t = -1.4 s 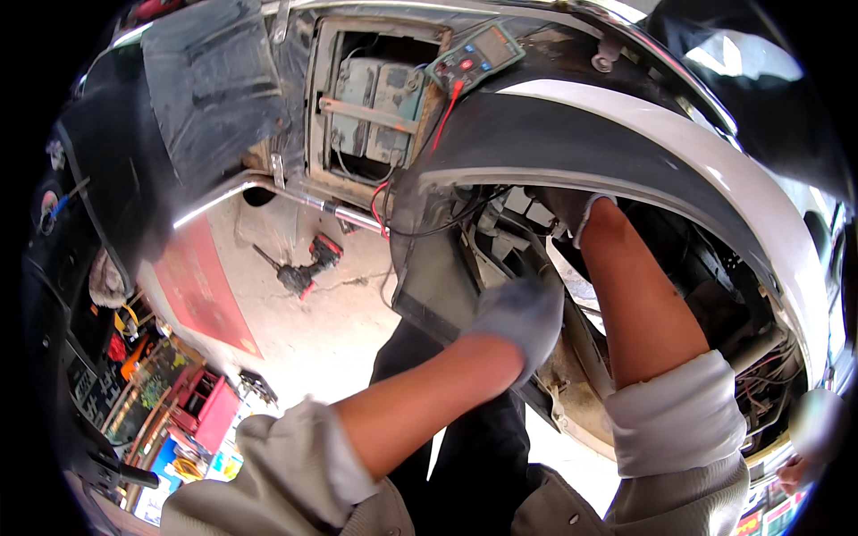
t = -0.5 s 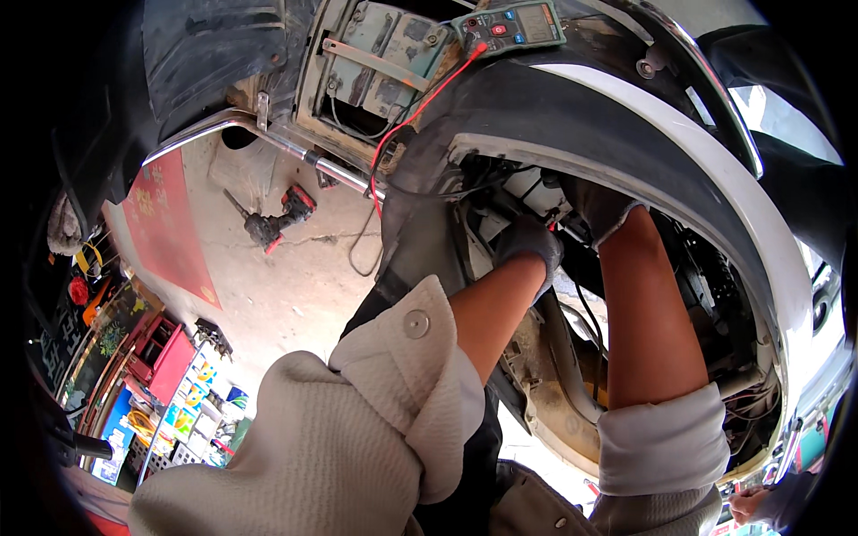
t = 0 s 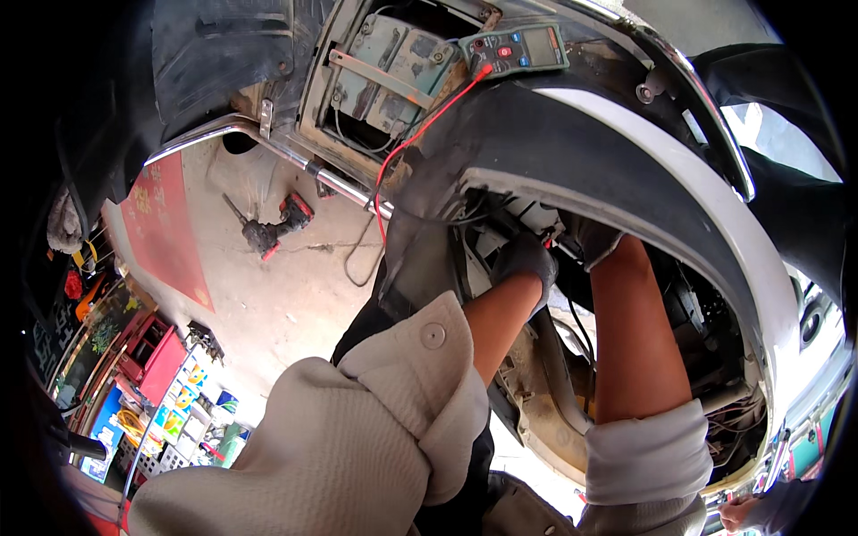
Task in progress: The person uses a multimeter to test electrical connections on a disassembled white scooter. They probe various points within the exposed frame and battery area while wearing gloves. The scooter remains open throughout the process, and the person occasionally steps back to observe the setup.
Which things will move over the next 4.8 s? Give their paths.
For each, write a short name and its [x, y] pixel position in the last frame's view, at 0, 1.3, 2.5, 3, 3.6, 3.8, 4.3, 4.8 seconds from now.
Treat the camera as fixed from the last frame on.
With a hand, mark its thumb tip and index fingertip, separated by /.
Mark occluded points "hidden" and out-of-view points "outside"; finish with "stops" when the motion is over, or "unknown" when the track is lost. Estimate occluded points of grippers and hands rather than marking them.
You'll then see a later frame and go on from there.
black multimeter probe: [563, 233] [568, 236] [566, 237] [570, 241] [577, 244] [579, 241] [586, 241] [588, 245]
left hand: [548, 256]/[531, 254] [552, 253]/[542, 250] [539, 253]/[531, 249] [539, 253]/[540, 249] [538, 250]/[536, 249] [538, 255]/[536, 257] [548, 250]/[537, 249] [543, 252]/[541, 233]
right hand: [633, 164]/[600, 133] [631, 176]/[606, 148] [580, 225]/[584, 222] [583, 225]/[585, 219] [593, 226]/[589, 217] [598, 224]/[599, 217] [600, 227]/[604, 219] [641, 218]/[624, 210]

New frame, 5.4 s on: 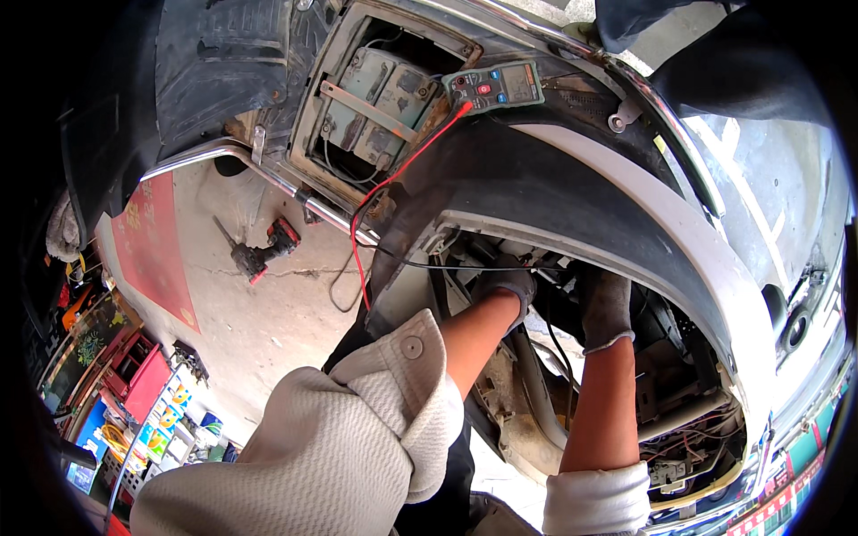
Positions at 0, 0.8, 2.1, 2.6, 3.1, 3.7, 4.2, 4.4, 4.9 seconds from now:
red multimeter probe: [532, 271] hidden [382, 445] [254, 101] [302, 41] stops
black multimeter probe: [562, 269] [559, 269] [446, 424] hidden hidden hidden hidden hidden hidden
left hand: [520, 273]/[517, 264] [515, 273]/[515, 263] [366, 455]/[387, 436] [259, 110]/[252, 79] [439, 130]/[459, 113] [454, 135]/[455, 130] [458, 137]/[456, 135] [452, 136]/[449, 133] [447, 132]/[447, 130]
right hand: [608, 242]/[600, 233] [612, 239]/[599, 230] [466, 424]/[455, 413] [415, 398]/[421, 374] [531, 410]/[541, 401] [528, 407]/[533, 400] [514, 405]/[523, 395] [514, 408]/[522, 398] [508, 405]/[521, 396]

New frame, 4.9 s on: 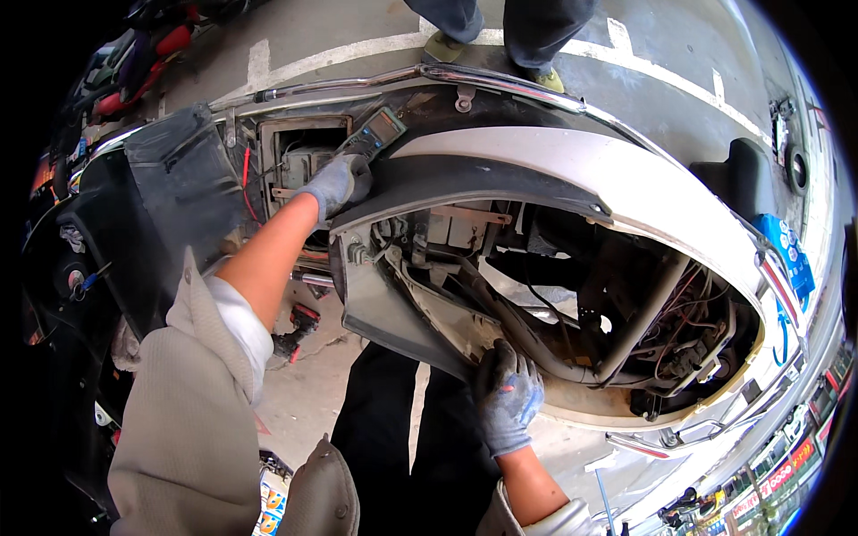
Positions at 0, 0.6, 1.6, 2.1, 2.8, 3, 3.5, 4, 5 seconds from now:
pair of grey work gloves: hidden hidden hidden hidden hidden hidden outside outside [701, 448]
left hand: [366, 182]/[366, 181] [367, 164]/[371, 161] unknown

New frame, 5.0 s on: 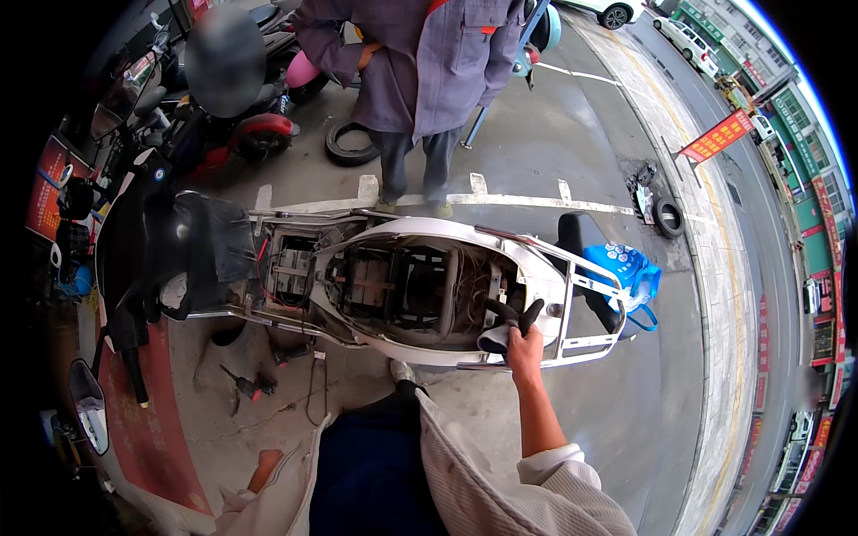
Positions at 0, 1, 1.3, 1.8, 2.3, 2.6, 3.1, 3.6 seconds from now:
pair of grey work gloves: [508, 326] [533, 296] [543, 298] [543, 298] [543, 298] [543, 298] hidden hidden
left hand: [280, 444]/[282, 447] [317, 470]/[320, 471] [325, 470]/[330, 472] [352, 502]/[361, 505] outside outside outside unknown
right hand: [515, 328]/[516, 328] [522, 321]/[535, 315] [416, 324]/[419, 319] [391, 339]/[390, 329] [413, 416]/[420, 413] [377, 424]/[385, 420] [273, 446]/[283, 445] [243, 410]/[246, 408]

